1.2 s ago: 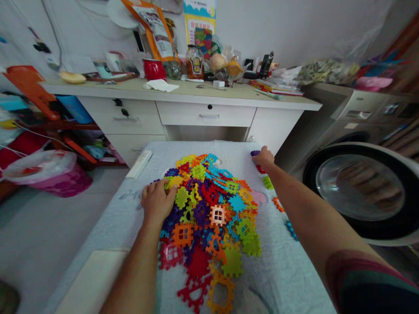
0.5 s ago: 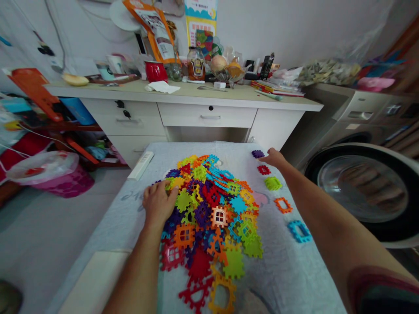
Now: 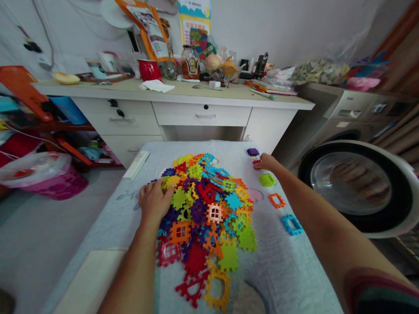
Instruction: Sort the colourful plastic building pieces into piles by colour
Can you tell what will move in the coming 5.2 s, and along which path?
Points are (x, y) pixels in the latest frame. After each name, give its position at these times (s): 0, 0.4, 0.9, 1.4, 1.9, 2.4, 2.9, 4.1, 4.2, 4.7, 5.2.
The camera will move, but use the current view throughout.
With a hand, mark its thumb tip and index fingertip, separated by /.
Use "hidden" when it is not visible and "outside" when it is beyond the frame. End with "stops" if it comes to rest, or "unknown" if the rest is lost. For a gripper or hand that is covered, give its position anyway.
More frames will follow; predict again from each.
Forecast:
blue square frame piece: (291, 224) (291, 224) (291, 224) (291, 224) (291, 224) (291, 224) (292, 222) (299, 231) (299, 231) hidden hidden
solid blue square piece: (234, 201) (234, 201) (234, 201) (234, 201) (234, 201) (234, 201) (234, 201) (234, 201) (238, 200) (299, 226) (297, 226)
left hand: (170, 185)/(165, 182) (171, 185)/(165, 182) (171, 185)/(165, 182) (171, 185)/(166, 182) (171, 185)/(165, 181) (171, 185)/(165, 181) (172, 185)/(164, 182) (171, 186)/(163, 181) (171, 186)/(163, 182) (171, 186)/(162, 184) (176, 199)/(164, 191)
right hand: (255, 168)/(260, 162) (258, 166)/(265, 160) (262, 183)/(268, 175) (263, 181)/(270, 171) (273, 202)/(278, 193) (280, 209)/(289, 200) (286, 225)/(293, 213) (231, 207)/(236, 195) (237, 206)/(243, 194) (297, 230)/(303, 221) (294, 232)/(304, 219)

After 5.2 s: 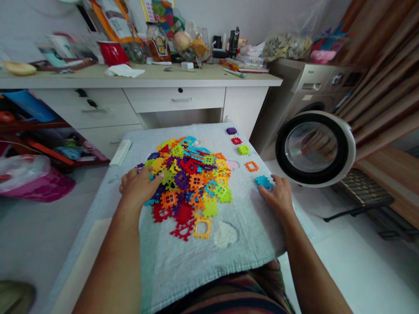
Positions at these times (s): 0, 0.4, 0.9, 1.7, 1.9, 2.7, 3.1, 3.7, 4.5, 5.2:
blue cut-out plastic piece: hidden hidden (212, 186) (212, 184) (212, 184) (263, 181) (263, 182) stops
orange window piece: (196, 181) (196, 181) (196, 181) (196, 181) (196, 181) (196, 181) (196, 181) (196, 181) (196, 181) (221, 172)
left hand: (162, 174)/(152, 170) (166, 181)/(155, 175) (167, 181)/(156, 175) (168, 182)/(158, 176) (167, 183)/(157, 176) stops
right hand: (261, 186)/(270, 176) (220, 190)/(219, 179) (212, 189)/(213, 180) (211, 192)/(214, 185) (212, 191)/(213, 184) (261, 184)/(265, 176) (262, 183)/(267, 176) (208, 190)/(206, 174) (211, 188)/(208, 173) (221, 179)/(226, 166)

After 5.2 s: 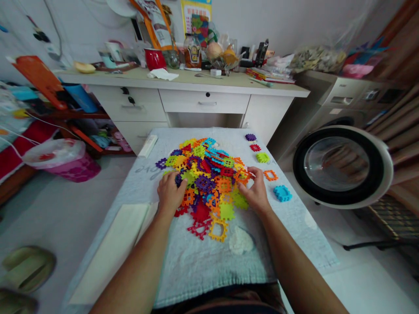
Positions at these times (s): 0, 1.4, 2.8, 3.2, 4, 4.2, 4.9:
orange window piece: (242, 176) (273, 170) (270, 174) stops
red window piece: hidden (229, 174) (228, 173) (229, 176) (244, 170) (247, 166) (255, 145)
right hand: (240, 183)/(247, 171) (267, 173)/(272, 168) (228, 179)/(230, 170) (231, 177)/(234, 174) (242, 173)/(245, 169) (244, 169)/(247, 165) (255, 148)/(257, 146)

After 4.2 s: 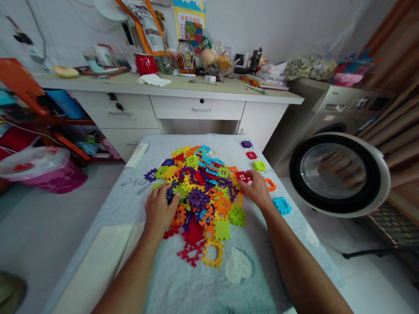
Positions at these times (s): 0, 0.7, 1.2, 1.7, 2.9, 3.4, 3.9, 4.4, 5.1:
red window piece: (244, 176) (251, 153) (251, 154) (251, 154) (251, 154) hidden hidden hidden hidden
red cut-out plastic piece: hidden hidden hidden hidden (228, 165) (241, 152) (252, 153) stops
right hand: (241, 180)/(244, 175) (251, 156)/(254, 154) (252, 154)/(254, 151) (220, 166)/(219, 165) (227, 167)/(232, 163) (240, 155)/(244, 153) (251, 155)/(256, 153) (238, 154)/(239, 152) (227, 175)/(227, 170)

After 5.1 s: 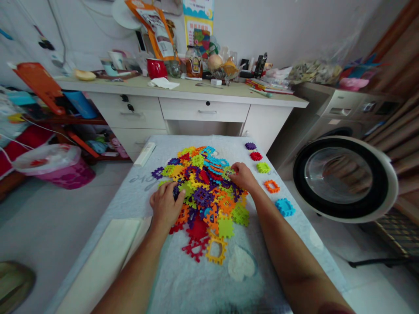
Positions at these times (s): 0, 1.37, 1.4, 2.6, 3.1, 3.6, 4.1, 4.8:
lime green window piece: (228, 174) (228, 173) (228, 173) (263, 167) stops
solid lime green piece: hidden hidden hidden hidden (187, 189) (187, 189) (187, 189) (180, 182)
right hand: (230, 175)/(231, 170) (226, 180)/(228, 172) (226, 180)/(229, 171) (262, 168)/(267, 165) (235, 182)/(235, 177) (208, 201)/(210, 184) (218, 189)/(218, 177) (209, 189)/(209, 176)

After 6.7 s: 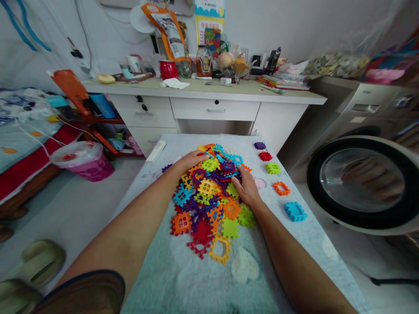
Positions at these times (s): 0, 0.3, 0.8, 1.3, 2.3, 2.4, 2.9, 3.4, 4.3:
left hand: (210, 156)/(206, 158) (223, 159)/(222, 158) (209, 192)/(204, 166) (204, 214)/(200, 176) (224, 176)/(218, 151) (215, 186)/(207, 160) (199, 207)/(182, 179) (202, 194)/(187, 172) (195, 164)/(194, 162)
right hand: (232, 178)/(235, 167) (231, 179)/(233, 167) (239, 176)/(237, 173) (231, 181)/(233, 172) (239, 175)/(239, 181) (240, 161)/(240, 166) (219, 153)/(221, 152) (217, 158)/(214, 159) (224, 163)/(221, 166)

